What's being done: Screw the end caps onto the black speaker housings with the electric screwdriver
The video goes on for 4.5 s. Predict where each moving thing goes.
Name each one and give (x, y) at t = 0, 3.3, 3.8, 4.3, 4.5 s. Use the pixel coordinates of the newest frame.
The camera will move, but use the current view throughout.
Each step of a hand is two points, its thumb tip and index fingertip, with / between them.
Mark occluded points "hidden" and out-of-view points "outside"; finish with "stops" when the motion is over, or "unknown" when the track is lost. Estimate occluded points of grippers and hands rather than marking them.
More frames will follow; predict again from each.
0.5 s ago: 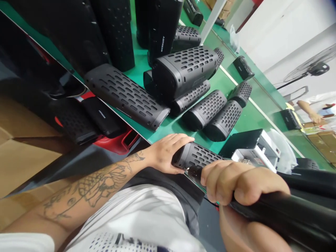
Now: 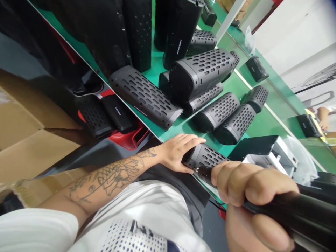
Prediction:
black electric screwdriver: (278, 206) hidden outside outside outside
black perforated speaker housing: (206, 159) (299, 138) stops
black perforated speaker housing: (257, 99) (282, 107) (262, 125) (234, 151) (218, 165)
left hand: (195, 175)/(204, 142) (279, 116)/(273, 108) unknown

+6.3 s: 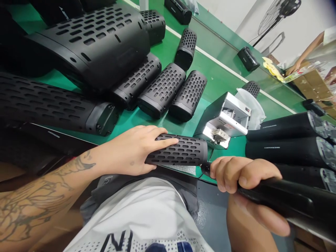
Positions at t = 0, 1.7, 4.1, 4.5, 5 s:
black electric screwdriver: (273, 194) (225, 211) hidden hidden hidden
black perforated speaker housing: (175, 150) (169, 150) (168, 151) (165, 151) (164, 151)
left hand: (153, 162)/(176, 141) (151, 162)/(152, 132) (154, 169)/(152, 136) stops
right hand: (284, 235)/(244, 188) (230, 224)/(218, 200) unknown

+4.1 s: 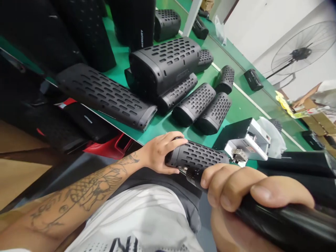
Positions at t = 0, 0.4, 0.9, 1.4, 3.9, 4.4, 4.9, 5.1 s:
black electric screwdriver: (262, 213) (228, 207) (226, 204) outside hidden (313, 242) (303, 220) (299, 209)
black perforated speaker housing: (197, 158) (195, 158) (194, 157) (190, 165) (192, 150) stops
left hand: (179, 172)/(187, 142) (179, 171)/(188, 143) (180, 172)/(188, 143) (172, 194)/(175, 163) (211, 177)/(211, 180) (191, 167)/(211, 156) stops

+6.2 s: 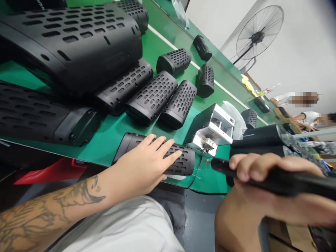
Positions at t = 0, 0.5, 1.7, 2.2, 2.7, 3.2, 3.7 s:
black electric screwdriver: (273, 179) (261, 154) (203, 230) (273, 198) (257, 154) hidden hidden
black perforated speaker housing: (156, 155) (163, 158) (162, 160) (163, 159) (156, 157) (158, 159) (150, 158)
left hand: (165, 172)/(178, 153) (147, 169)/(166, 145) (143, 172)/(157, 142) (140, 170)/(155, 144) (135, 172)/(133, 133) (139, 175)/(138, 136) (141, 179)/(139, 139)
right hand: (320, 196)/(273, 164) (273, 154)/(250, 144) unknown

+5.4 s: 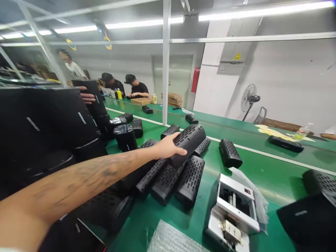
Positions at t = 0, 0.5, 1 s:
black perforated speaker housing: (187, 143) (191, 136) (191, 137)
left hand: (186, 153)/(181, 134) (192, 139)/(188, 135) (204, 144)/(202, 140)

